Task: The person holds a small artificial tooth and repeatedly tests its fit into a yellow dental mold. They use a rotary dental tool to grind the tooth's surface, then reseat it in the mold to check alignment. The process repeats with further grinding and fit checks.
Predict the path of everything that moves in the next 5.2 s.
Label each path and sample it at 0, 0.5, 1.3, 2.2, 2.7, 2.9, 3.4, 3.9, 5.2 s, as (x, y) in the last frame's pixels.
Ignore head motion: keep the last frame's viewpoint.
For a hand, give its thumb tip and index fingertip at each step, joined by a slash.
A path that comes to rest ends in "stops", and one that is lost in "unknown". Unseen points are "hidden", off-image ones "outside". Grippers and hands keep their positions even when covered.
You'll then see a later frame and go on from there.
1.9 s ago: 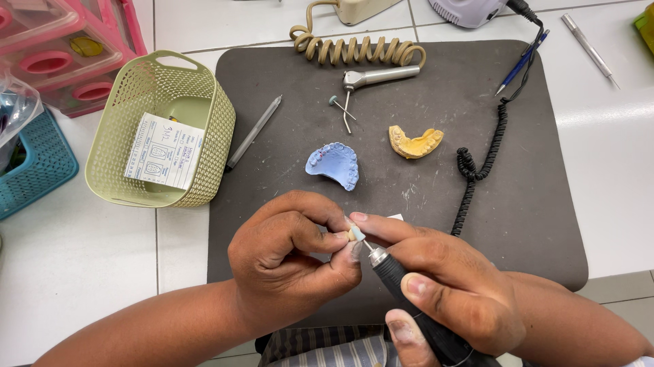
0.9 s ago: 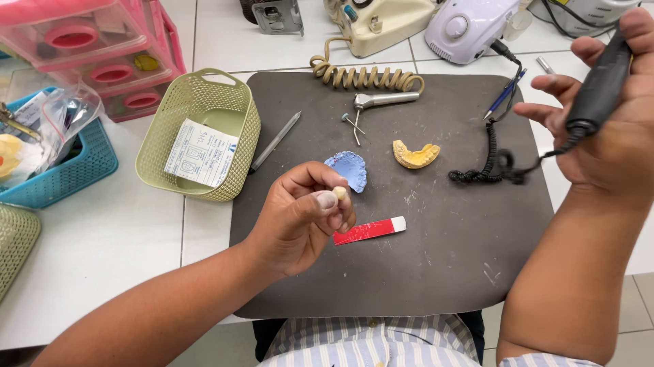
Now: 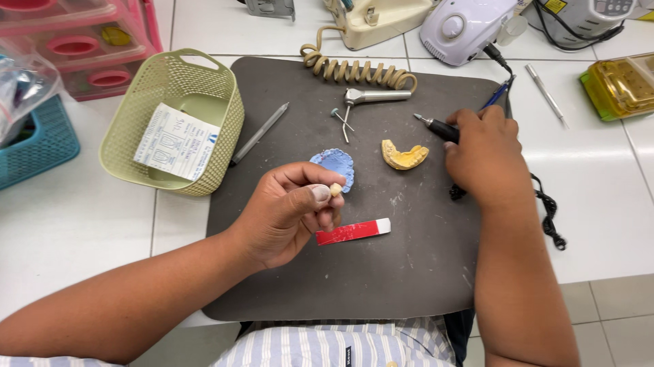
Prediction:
small artificial tooth: (335, 190) (341, 171) hidden (500, 238) (500, 238) (500, 238) (500, 238) (500, 238) hidden
black rotary dental tool: (452, 134) (531, 112) stops
red and white paper strip: (353, 231) (353, 231) (353, 231) (353, 231) (353, 231) (353, 231) (373, 213) (383, 206) (429, 194)
left hand: (323, 193)/(334, 183) (344, 176)/(344, 165) (363, 179)/(371, 159) (370, 201)/(379, 147) (380, 221)/(398, 177) (388, 310)/(421, 264) (378, 319)/(418, 276) (376, 319)/(429, 273) (395, 274)/(420, 247)
right hand: (447, 145)/(454, 116) (363, 174)/(355, 163) (448, 133)/(439, 128) (488, 95)/(475, 100) (596, 209)/(585, 208) (532, 214)/(561, 211) (543, 174)/(555, 190) (539, 161)/(553, 167) (497, 229)/(502, 226)

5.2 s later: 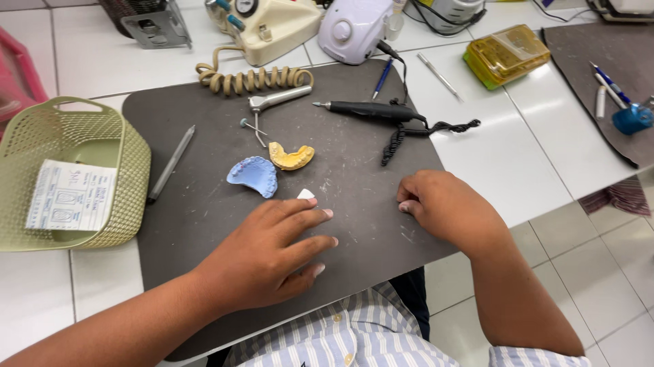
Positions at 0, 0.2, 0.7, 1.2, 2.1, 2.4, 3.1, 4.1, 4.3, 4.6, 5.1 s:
small artificial tooth: hidden hidden (330, 107) (336, 122) (321, 193) hidden hidden (315, 242) (314, 243) (304, 251) (290, 246)
yellow dental mold: (291, 158) (291, 158) (306, 152) (303, 158) (304, 218) (301, 216) (304, 234) (294, 251) (293, 251) (284, 254) (268, 244)
red and white paper strip: (305, 196) (288, 220) stops
left hand: (315, 269)/(328, 240) (281, 199)/(284, 165) (303, 170)/(295, 140) (299, 184)/(296, 124) (307, 256)/(309, 184) (305, 254)/(305, 184) (309, 255)/(322, 209) (301, 233)/(322, 210) (301, 233)/(323, 211) (291, 244)/(320, 215) (277, 223)/(315, 182)
right hand: (402, 205)/(406, 202) (391, 193)/(389, 186) (330, 112)/(325, 104) (341, 128)/(329, 118) (319, 209)/(321, 183) (314, 220)/(312, 194) (327, 244)/(319, 207) (334, 292)/(334, 228) (331, 292)/(337, 230) (326, 309)/(325, 247) (303, 252)/(283, 222)

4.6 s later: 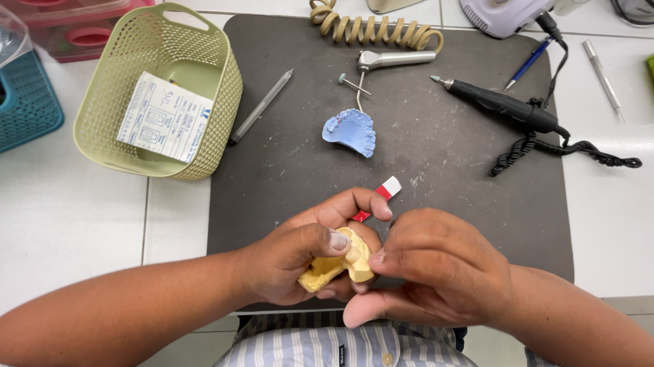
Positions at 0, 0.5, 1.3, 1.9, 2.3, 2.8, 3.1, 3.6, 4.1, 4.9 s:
small artificial tooth: (353, 254) (340, 244) (370, 214) (373, 215) (371, 208) (373, 223) (376, 226) hidden hidden hidden
yellow dental mold: (335, 263) (322, 247) (375, 206) (377, 209) (380, 216) (384, 218) (384, 218) (374, 229) (337, 235) (338, 230)
left hand: (342, 243)/(381, 219) (335, 220)/(385, 177) (363, 255)/(362, 206) (369, 258)/(365, 209) (367, 245)/(370, 204) (374, 266)/(365, 218) (379, 268)/(366, 218) (344, 217)/(373, 202) (332, 184)/(395, 206) (339, 175)/(397, 203)
right hand: (360, 328)/(380, 267) (351, 254)/(341, 219) (379, 230)/(390, 203) (381, 233)/(397, 202) (384, 244)/(405, 204) (389, 247)/(411, 226) (388, 247)/(414, 226) (379, 273)/(410, 254) (364, 299)/(377, 274) (385, 258)/(399, 239)

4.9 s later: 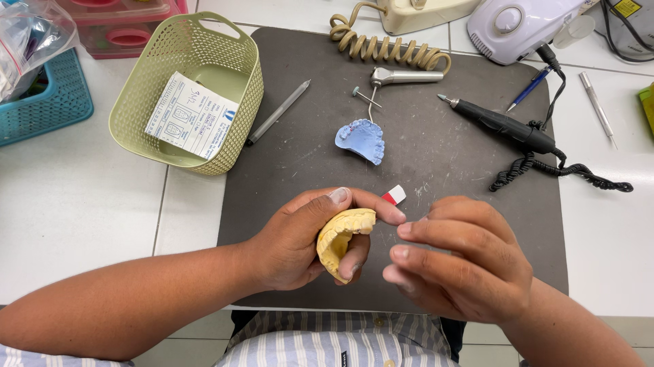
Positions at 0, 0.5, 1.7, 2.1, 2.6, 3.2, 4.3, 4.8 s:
small artificial tooth: hidden (385, 225) (364, 207) (371, 214) (382, 237) (385, 247) stops
black rotary dental tool: (504, 125) (504, 125) (504, 125) (510, 108) (431, 219) (423, 224) (415, 228) (413, 227)
yellow dental mold: (339, 240) (354, 231) (353, 213) stops
left hand: (344, 187)/(397, 218) (349, 203)/(384, 189) (353, 202)/(364, 209) (363, 214)/(372, 214) (374, 237)/(377, 236) (374, 246)/(380, 247) stops
right hand: (383, 271)/(399, 252) (379, 231)/(393, 220) (462, 132)/(493, 92) (494, 116)/(496, 110) (370, 244)/(427, 215) (371, 253)/(427, 222) (370, 259)/(424, 221) (368, 262)/(424, 222)

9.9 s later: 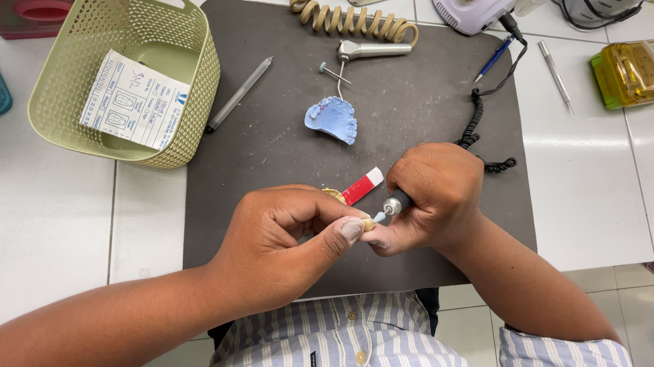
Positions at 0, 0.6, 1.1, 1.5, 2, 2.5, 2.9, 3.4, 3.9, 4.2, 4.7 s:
small artificial tooth: (368, 224) (367, 232) (366, 233) (367, 233) (365, 232) (364, 234) (363, 232) (364, 233) (363, 233) (367, 238) (367, 238)
left hand: (354, 230)/(362, 230) (354, 237)/(359, 236) stops
right hand: (356, 232)/(407, 198) (351, 234)/(401, 200) (350, 242)/(398, 198) (351, 242)/(401, 197) (351, 244)/(401, 197) (350, 246)/(403, 199) (349, 243)/(398, 196) (348, 243)/(399, 199) (348, 242)/(399, 197) (350, 247)/(401, 199) (349, 247)/(400, 199)

